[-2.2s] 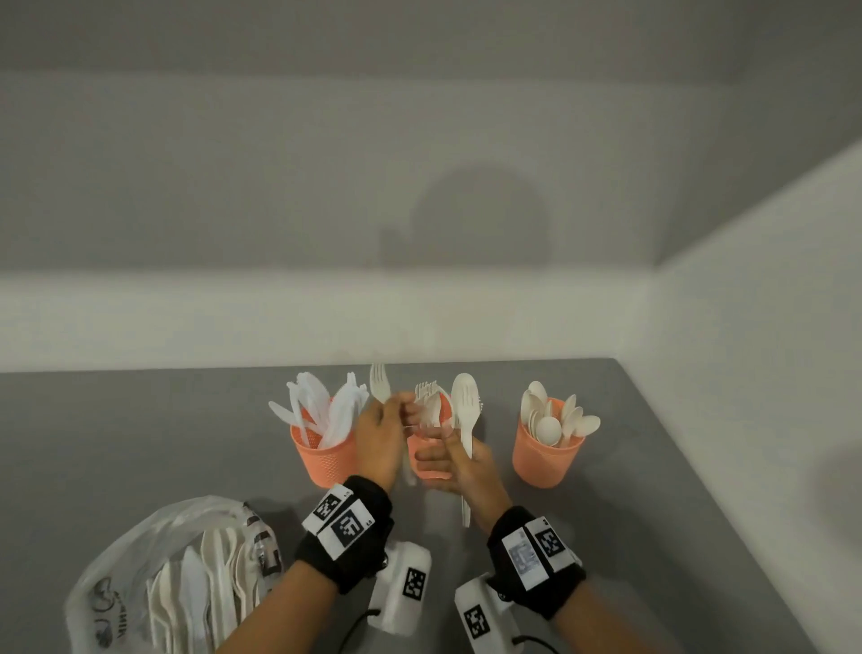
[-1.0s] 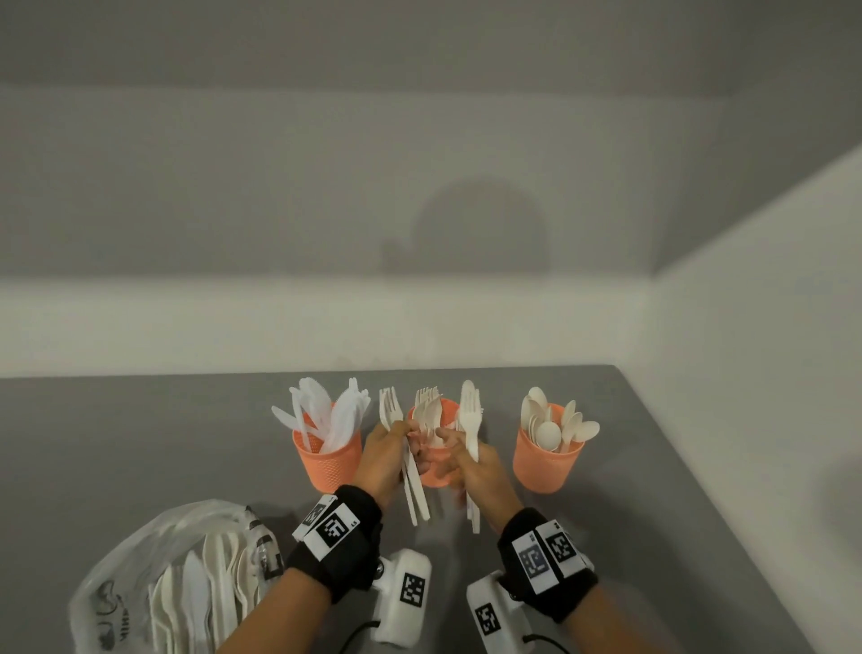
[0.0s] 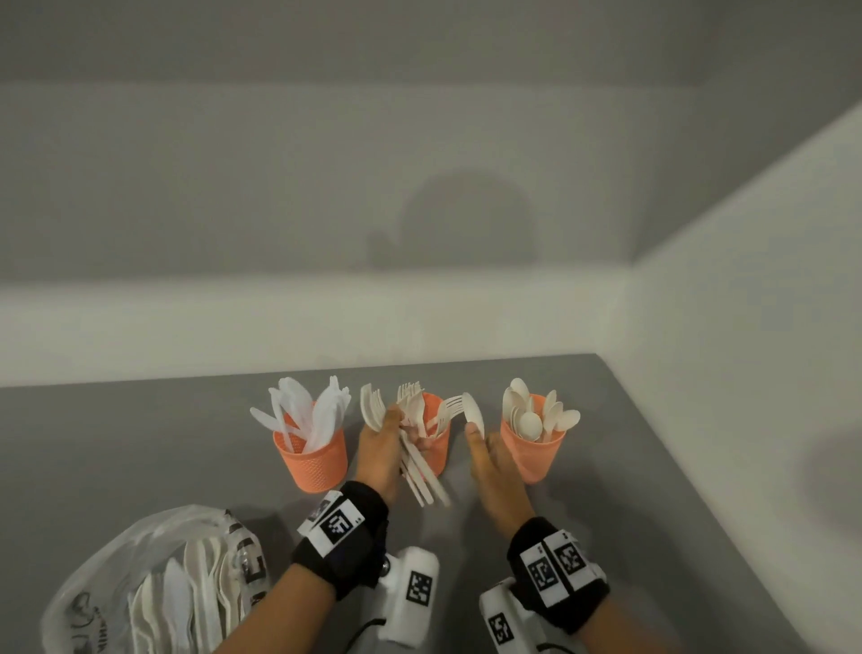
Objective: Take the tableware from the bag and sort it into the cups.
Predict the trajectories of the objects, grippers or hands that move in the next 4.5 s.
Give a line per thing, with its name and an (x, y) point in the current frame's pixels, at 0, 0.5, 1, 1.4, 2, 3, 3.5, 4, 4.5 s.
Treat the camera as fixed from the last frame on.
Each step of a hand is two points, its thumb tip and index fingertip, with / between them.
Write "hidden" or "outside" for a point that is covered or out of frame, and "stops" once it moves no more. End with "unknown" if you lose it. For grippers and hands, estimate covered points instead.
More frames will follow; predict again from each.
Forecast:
bunch of cream plastic forks: (401, 445) (392, 360) (409, 392) (419, 406) hidden hidden hidden hidden hidden
cream plastic spoon: (475, 423) (579, 388) (584, 392) (556, 415) hidden hidden hidden hidden hidden
translucent plastic bag: (155, 587) (155, 587) (155, 587) (155, 587) (155, 587) (226, 615) (203, 613) stops
left hand: (395, 406)/(413, 422) (402, 338)/(414, 370) (418, 379)/(427, 393) (446, 396)/(449, 391) (420, 354)/(402, 333) (119, 627)/(156, 565) (96, 628)/(130, 570) (104, 617)/(124, 573) (106, 611)/(124, 574)
right hand: (469, 423)/(465, 444) (578, 379)/(574, 368) (585, 392)/(580, 379) (544, 404)/(536, 396) (505, 376)/(509, 349) (169, 635)/(242, 593) (169, 614)/(221, 575) (179, 627)/(216, 596) (188, 621)/(220, 580)

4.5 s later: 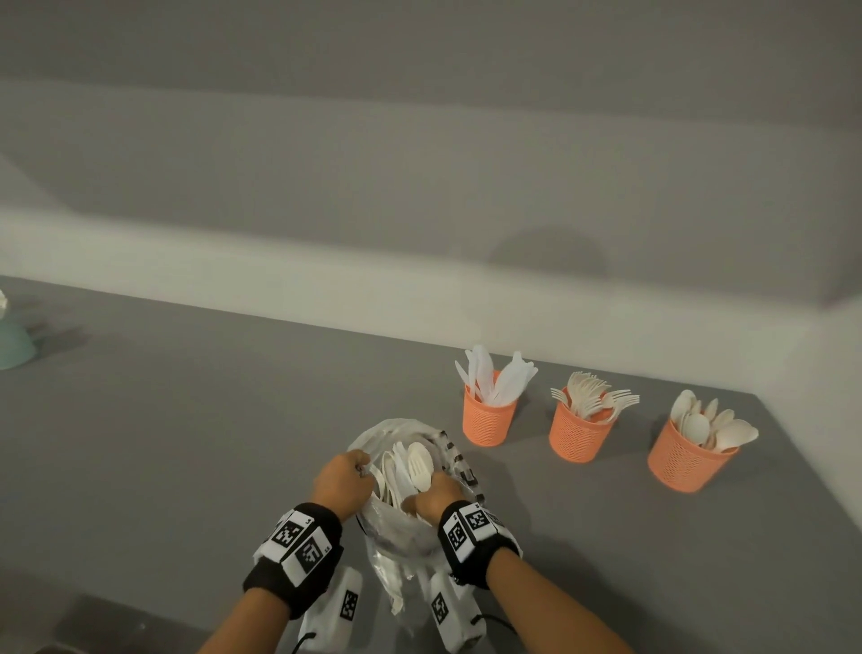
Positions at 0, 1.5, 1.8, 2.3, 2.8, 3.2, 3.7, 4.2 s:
translucent plastic bag: (408, 502) (394, 462) stops
bunch of white plastic knives: (403, 475) (629, 409) (636, 424) (653, 412) (628, 413) (619, 420) (585, 391) (485, 308)
bunch of cream plastic spoons: (420, 472) (644, 407) (643, 417) (660, 411) (640, 415) (631, 417) (623, 416) (599, 415)
left hand: (362, 473)/(365, 455) (617, 469)/(631, 459) (652, 479)/(645, 475) (664, 447)/(663, 478) (628, 390)/(610, 404) (596, 396)/(605, 410) (563, 368)/(580, 378) (480, 289)/(486, 319)
right hand: (406, 502)/(420, 485) (598, 385)/(601, 401) (602, 392)/(597, 400) (621, 406)/(614, 402) (599, 415)/(598, 416) (602, 408)/(590, 416) (596, 392)/(575, 404) (581, 401)/(573, 404)

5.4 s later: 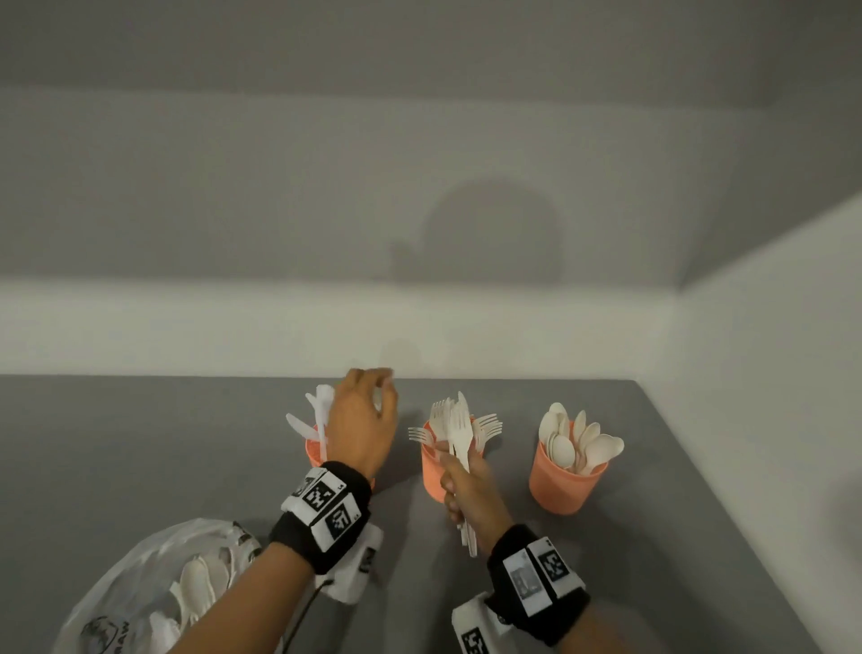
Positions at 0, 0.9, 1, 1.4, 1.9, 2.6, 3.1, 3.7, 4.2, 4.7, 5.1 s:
bunch of cream plastic spoons: (461, 465) (472, 466) (467, 469) (464, 466) (470, 471) (558, 474) (652, 406) (602, 442) (601, 435) (596, 440) hidden
cream plastic fork: (461, 445) (415, 420) (424, 434) (414, 459) (419, 460) (515, 420) (428, 356) (448, 419) (452, 419) hidden hidden
left hand: (389, 379)/(396, 379) (451, 400)/(446, 412) (466, 415)/(456, 427) (446, 422)/(444, 425) (442, 431)/(448, 436) (559, 413)/(535, 405) (433, 348)/(442, 340) (437, 431)/(452, 397) (448, 425)/(455, 408) (456, 428)/(454, 420) (469, 421)/(450, 400)
right hand: (438, 443)/(445, 429) (467, 435)/(448, 460) (463, 436)/(443, 467) (460, 442)/(431, 456) (454, 460)/(431, 464) (530, 450)/(523, 441) (623, 378)/(632, 402) (580, 420)/(605, 413) (594, 412)/(595, 412) (575, 417)/(596, 399) (585, 424)/(566, 410)

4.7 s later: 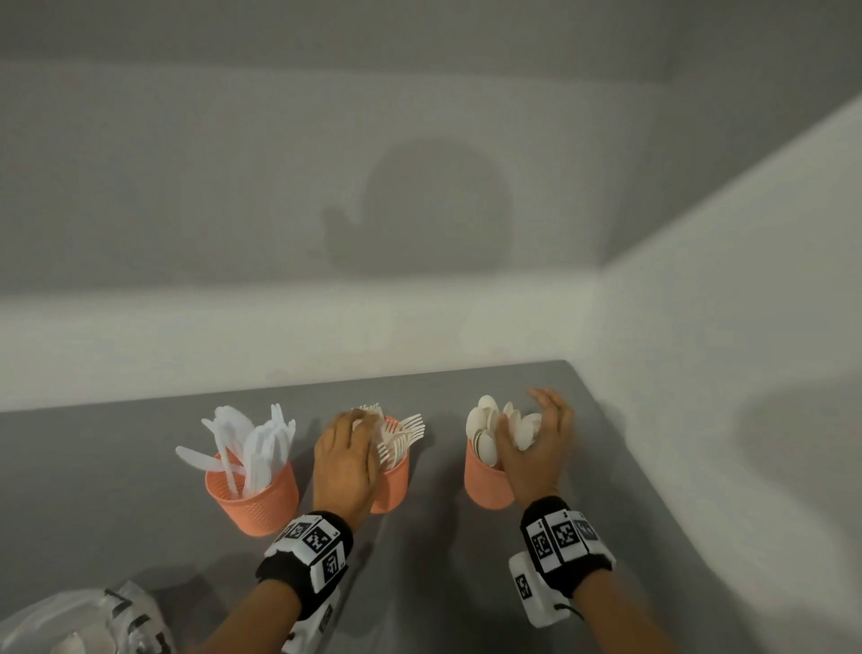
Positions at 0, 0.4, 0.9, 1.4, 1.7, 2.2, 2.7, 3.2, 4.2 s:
translucent plastic bag: (86, 624) (86, 624) (86, 624) (86, 624) (86, 624) outside outside outside outside
bunch of cream plastic forks: hidden hidden hidden hidden hidden hidden outside outside (109, 581)
left hand: (376, 438)/(378, 426) (392, 427)/(374, 405) (415, 432)/(389, 398) (330, 412)/(318, 371) (36, 529)/(44, 512) outside outside outside outside
right hand: (499, 413)/(521, 390) (510, 419)/(493, 403) (490, 420)/(491, 419) (394, 397)/(394, 371) (86, 627)/(77, 623) outside/(173, 644) outside outside (90, 529)/(63, 537)

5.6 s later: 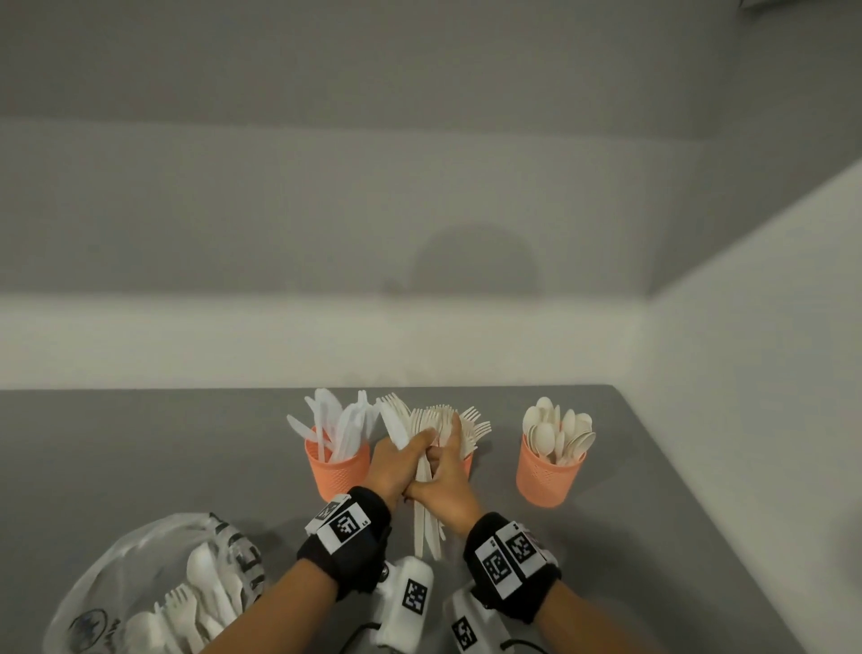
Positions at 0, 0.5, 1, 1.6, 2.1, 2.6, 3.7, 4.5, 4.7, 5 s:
bunch of white plastic knives: (408, 456) (423, 454) (424, 436) (397, 442) (287, 355) (328, 406) (334, 420) hidden hidden hidden
bunch of cream plastic forks: (430, 472) (440, 463) (441, 453) (446, 451) (441, 445) (433, 443) (440, 455) (435, 455) stops
left hand: (430, 430)/(438, 445) (436, 414)/(431, 444) (425, 410)/(407, 404) (382, 398)/(397, 405) (300, 327)/(303, 363) (330, 386)/(335, 409) (424, 407)/(423, 417) (432, 408)/(426, 407) (431, 412)/(430, 411) (415, 416)/(416, 417)
right hand: (400, 484)/(453, 410) (408, 450)/(402, 452) (413, 441)/(409, 440) (429, 437)/(417, 436) (421, 425)/(419, 444) (411, 427)/(410, 443) (435, 430)/(415, 451) (441, 430)/(422, 454) (442, 428)/(422, 454) (442, 431)/(422, 441)

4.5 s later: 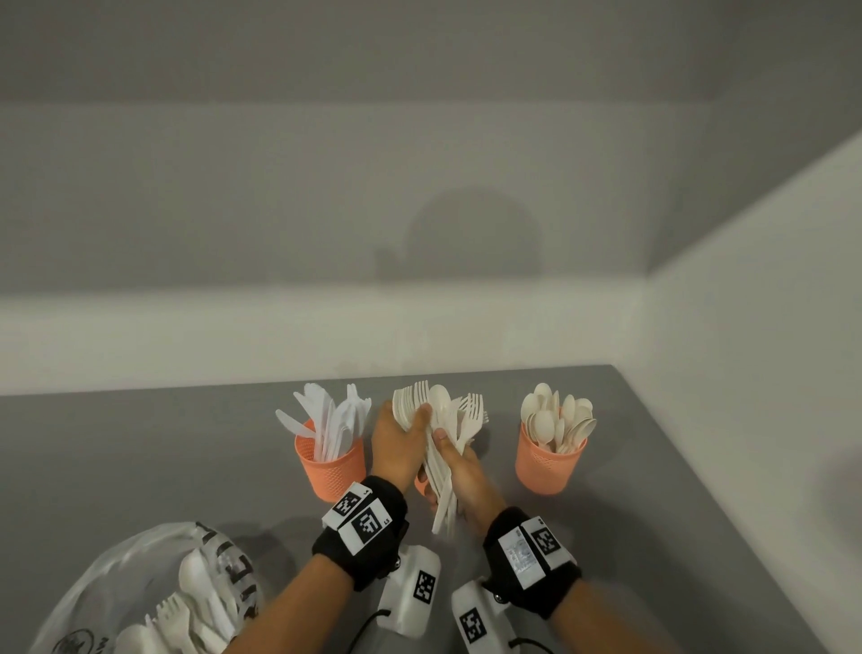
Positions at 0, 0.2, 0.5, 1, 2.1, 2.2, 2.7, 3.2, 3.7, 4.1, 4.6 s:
bunch of cream plastic forks: (431, 452) (432, 451) (426, 451) (416, 443) (404, 459) (411, 461) (433, 458) (412, 367) (437, 395) (448, 415) hidden
cream plastic spoon: (443, 438) (444, 438) (449, 438) (475, 424) (473, 439) (476, 438) (515, 442) (601, 400) (581, 437) hidden hidden
left hand: (425, 403)/(419, 401) (425, 406)/(424, 405) (408, 411)/(409, 411) (451, 411)/(454, 411) (409, 402)/(417, 418) (438, 403)/(434, 431) (437, 419)/(455, 427) (420, 348)/(427, 344) (449, 381)/(441, 392) (442, 396)/(450, 380) (471, 408)/(446, 390)
right hand: (435, 426)/(417, 452) (437, 424)/(417, 451) (437, 427)/(417, 438) (461, 428)/(465, 415) (472, 428)/(460, 443) (471, 428)/(457, 436) (512, 438)/(497, 439) (589, 410)/(587, 400) (562, 431)/(572, 419) (550, 405)/(547, 386) (539, 398)/(539, 391)

